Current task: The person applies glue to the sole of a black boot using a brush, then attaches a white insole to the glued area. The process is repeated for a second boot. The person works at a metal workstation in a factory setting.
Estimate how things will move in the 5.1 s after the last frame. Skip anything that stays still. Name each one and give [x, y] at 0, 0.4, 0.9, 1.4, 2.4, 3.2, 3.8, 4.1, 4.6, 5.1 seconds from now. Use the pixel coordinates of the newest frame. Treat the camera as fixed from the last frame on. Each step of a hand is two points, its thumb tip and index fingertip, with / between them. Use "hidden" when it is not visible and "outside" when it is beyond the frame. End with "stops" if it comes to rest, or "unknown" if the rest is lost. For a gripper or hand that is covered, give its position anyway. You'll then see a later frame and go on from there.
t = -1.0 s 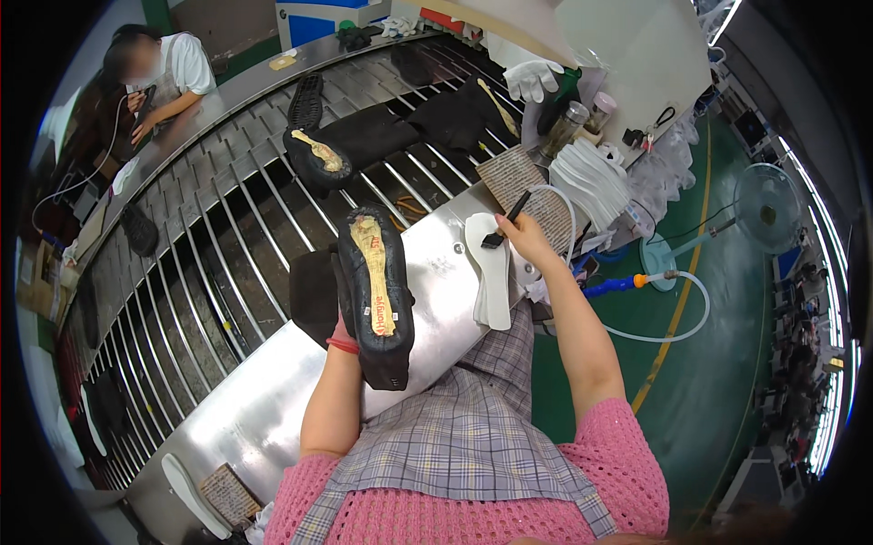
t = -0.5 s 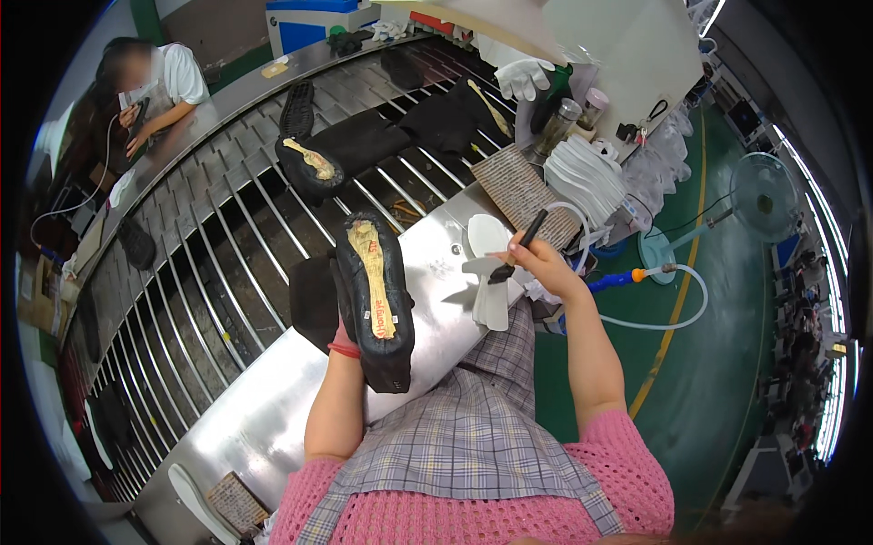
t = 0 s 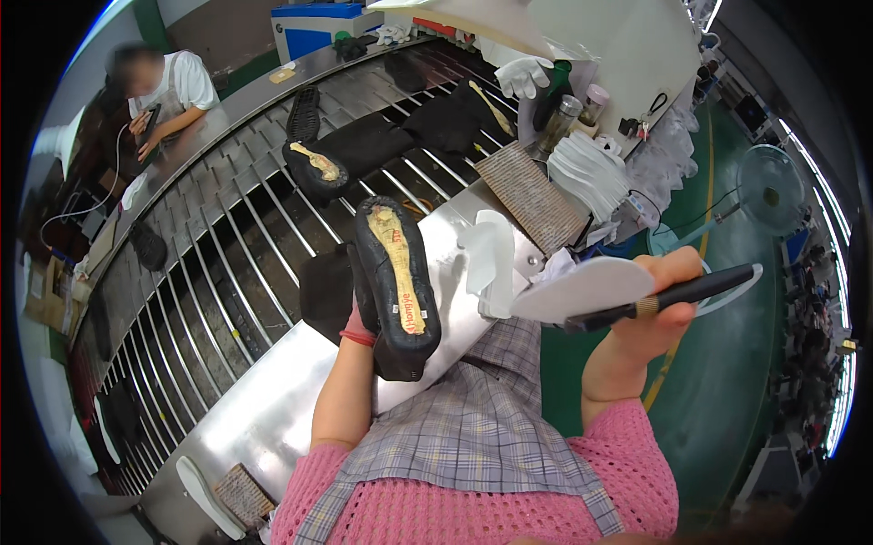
black boot: [393, 286] [403, 277] [391, 278] [406, 275] [415, 287] [418, 285] [417, 272] [410, 275] [415, 274] [419, 269]
glue brush with hose: [655, 300] [615, 233] [601, 207] [653, 257] [492, 187] [513, 181] [515, 294] [525, 290] [517, 317] [521, 291]
white insole: [573, 294] [523, 254] [622, 246] [550, 269] [451, 271] [457, 266] [451, 242] [437, 252] [447, 249] [452, 247]
left hand: [354, 254]/[397, 246] [356, 240]/[405, 231] [354, 250]/[405, 244] [364, 245]/[410, 237] [383, 234]/[430, 227] [388, 235]/[439, 233] [394, 228]/[429, 221] [377, 228]/[425, 222] [384, 224]/[427, 216] [389, 222]/[432, 218]
right hand: [689, 330]/[641, 280] [647, 224]/[601, 219] [588, 201]/[597, 198] [668, 275]/[642, 238] [487, 176]/[477, 197] [492, 177]/[488, 183] [499, 303]/[492, 292] [505, 298]/[501, 280] [498, 310]/[494, 297] [497, 295]/[498, 272]

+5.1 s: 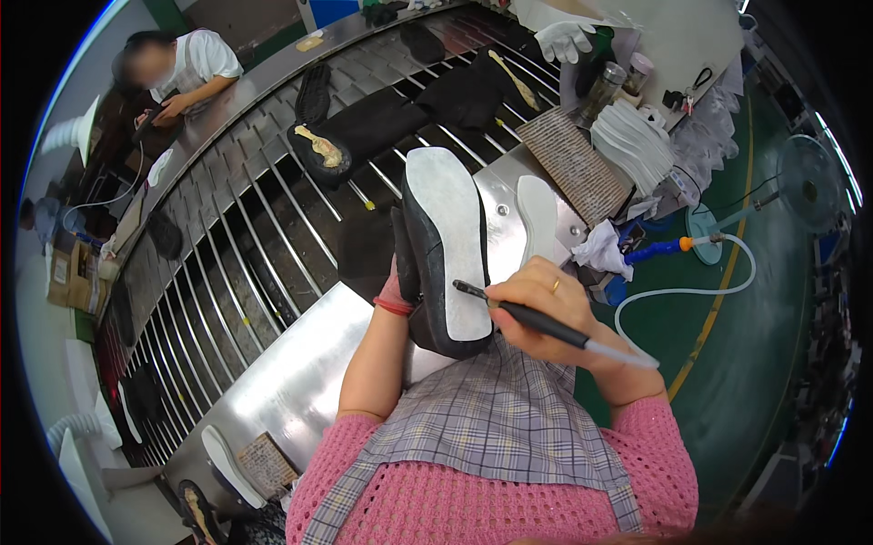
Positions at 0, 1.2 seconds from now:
black boot: [426, 262] [106, 218]
glue brush with hose: [521, 313] [595, 224]
white insole: [457, 243] [76, 342]
left hand: [392, 211]/[442, 205] [79, 250]/[89, 202]
right hand: [494, 313]/[494, 291] [585, 220]/[575, 208]

